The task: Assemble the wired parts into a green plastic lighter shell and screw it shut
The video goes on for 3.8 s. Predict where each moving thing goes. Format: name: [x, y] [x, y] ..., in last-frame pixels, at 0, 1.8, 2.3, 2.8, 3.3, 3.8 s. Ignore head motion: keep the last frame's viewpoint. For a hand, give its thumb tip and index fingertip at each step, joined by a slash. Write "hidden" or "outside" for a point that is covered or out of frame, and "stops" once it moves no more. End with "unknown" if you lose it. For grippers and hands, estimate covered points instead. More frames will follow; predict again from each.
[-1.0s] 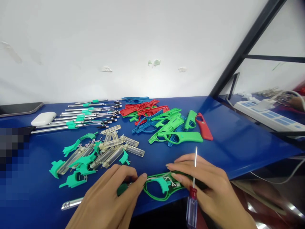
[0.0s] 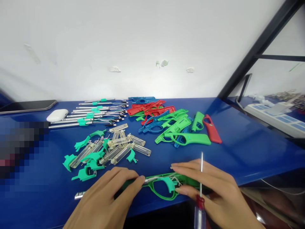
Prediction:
screwdriver with purple and red handle: [200, 198] [200, 197] [200, 197] [189, 203] [184, 211] [203, 162]
right hand: [178, 186]/[173, 172] [179, 184]/[172, 176] [179, 185]/[173, 178] [181, 176]/[171, 175] [181, 175]/[170, 167] [213, 153]/[208, 148]

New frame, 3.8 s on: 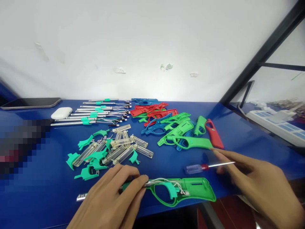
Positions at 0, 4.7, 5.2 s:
right hand: [216, 157]/[210, 152] [155, 154]/[151, 159] [152, 154]/[151, 160]

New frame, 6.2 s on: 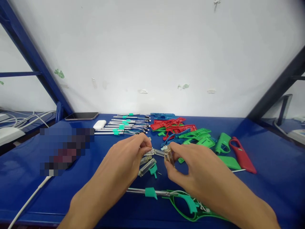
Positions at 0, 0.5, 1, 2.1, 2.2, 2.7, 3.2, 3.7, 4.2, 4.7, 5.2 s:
clear plastic gas tank: [169, 156] [168, 149] [170, 145] [171, 145] [171, 145] [168, 147] [168, 147] [168, 155] [170, 161] [180, 159] [179, 161]
small metal valve lever: hidden [159, 153] [146, 186] hidden hidden [160, 143] [160, 143] [157, 152] [161, 158] [173, 159] [174, 162]
left hand: [145, 146]/[146, 153] [152, 148]/[155, 156] [149, 156]/[154, 163] [154, 154]/[158, 158] [154, 146]/[160, 148] [147, 140]/[158, 145] [147, 144]/[152, 147] [141, 149]/[141, 175] [141, 156]/[148, 177] [158, 156]/[172, 157] [163, 161]/[174, 156]
right hand: [169, 163]/[174, 169] [168, 156]/[177, 169] [171, 153]/[176, 164] [169, 149]/[174, 162] [169, 148]/[170, 160] [166, 150]/[175, 169] [166, 150]/[177, 172] [166, 160]/[163, 172] [170, 166]/[172, 182] [181, 160]/[171, 162] [181, 162]/[170, 162]

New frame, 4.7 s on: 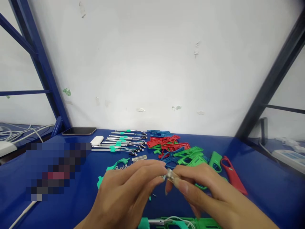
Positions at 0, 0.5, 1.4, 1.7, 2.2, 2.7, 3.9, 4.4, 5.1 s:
green lighter shell with wired metal barrel: [185, 224] [185, 224] [185, 224] [185, 224] [185, 224] [185, 224] outside outside outside
clear plastic gas tank: [173, 177] [172, 179] [170, 180] [172, 180] [173, 181] [175, 180] outside outside outside
small metal valve lever: [165, 176] [165, 179] [162, 176] [164, 178] [165, 177] [167, 173] outside outside outside
left hand: [153, 174]/[165, 175] [158, 179]/[167, 174] [159, 177]/[161, 178] [162, 179]/[169, 178] [158, 172]/[166, 176] [158, 172]/[166, 177] [171, 214]/[178, 217] [165, 215]/[176, 225] [168, 216]/[182, 208]
right hand: [173, 178]/[166, 182] [173, 180]/[165, 181] [169, 180]/[169, 201] [174, 179]/[166, 190] [175, 172]/[180, 206] [171, 183]/[165, 199] [199, 218]/[197, 228] [200, 221]/outside [203, 209]/[199, 222]

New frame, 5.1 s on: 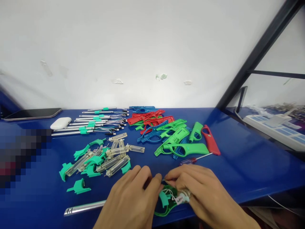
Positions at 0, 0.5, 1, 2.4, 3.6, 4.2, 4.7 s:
green lighter shell with wired metal barrel: [168, 197] [171, 195] [173, 197] [173, 198] [174, 197] [176, 195] [176, 195]
clear plastic gas tank: [184, 197] [192, 168] [187, 181] [181, 182] [180, 183] [183, 187] [181, 188]
small metal valve lever: [179, 200] [184, 167] [174, 182] [172, 183] [172, 184] hidden hidden
left hand: [145, 190]/[160, 179] [153, 181]/[163, 185] [160, 183]/[167, 185] [172, 191]/[175, 180] [156, 187]/[169, 188] [172, 198]/[174, 188] [171, 201]/[174, 190]
right hand: [180, 179]/[175, 190] [193, 179]/[182, 165] [183, 182]/[178, 182] [181, 184]/[174, 180] [180, 185]/[173, 182] [186, 179]/[175, 184] [182, 184]/[177, 188]

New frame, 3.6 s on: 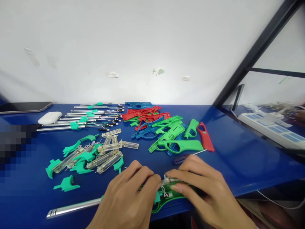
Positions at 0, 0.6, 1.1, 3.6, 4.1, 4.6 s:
green lighter shell with wired metal barrel: [166, 194] [169, 191] [168, 191] hidden hidden [155, 200]
clear plastic gas tank: [173, 180] [175, 184] [173, 185] [179, 182] [179, 182] hidden
green lighter shell cover half: [185, 146] [185, 146] [185, 146] [217, 124] [218, 136] [162, 191]
left hand: [148, 184]/[162, 185] [164, 195]/[167, 185] [163, 197]/[166, 187] unknown
right hand: [172, 182]/[165, 179] [179, 176]/[168, 181] [175, 180]/[170, 184] [215, 135]/[207, 125] [219, 148]/[205, 139] [195, 205]/[176, 181]

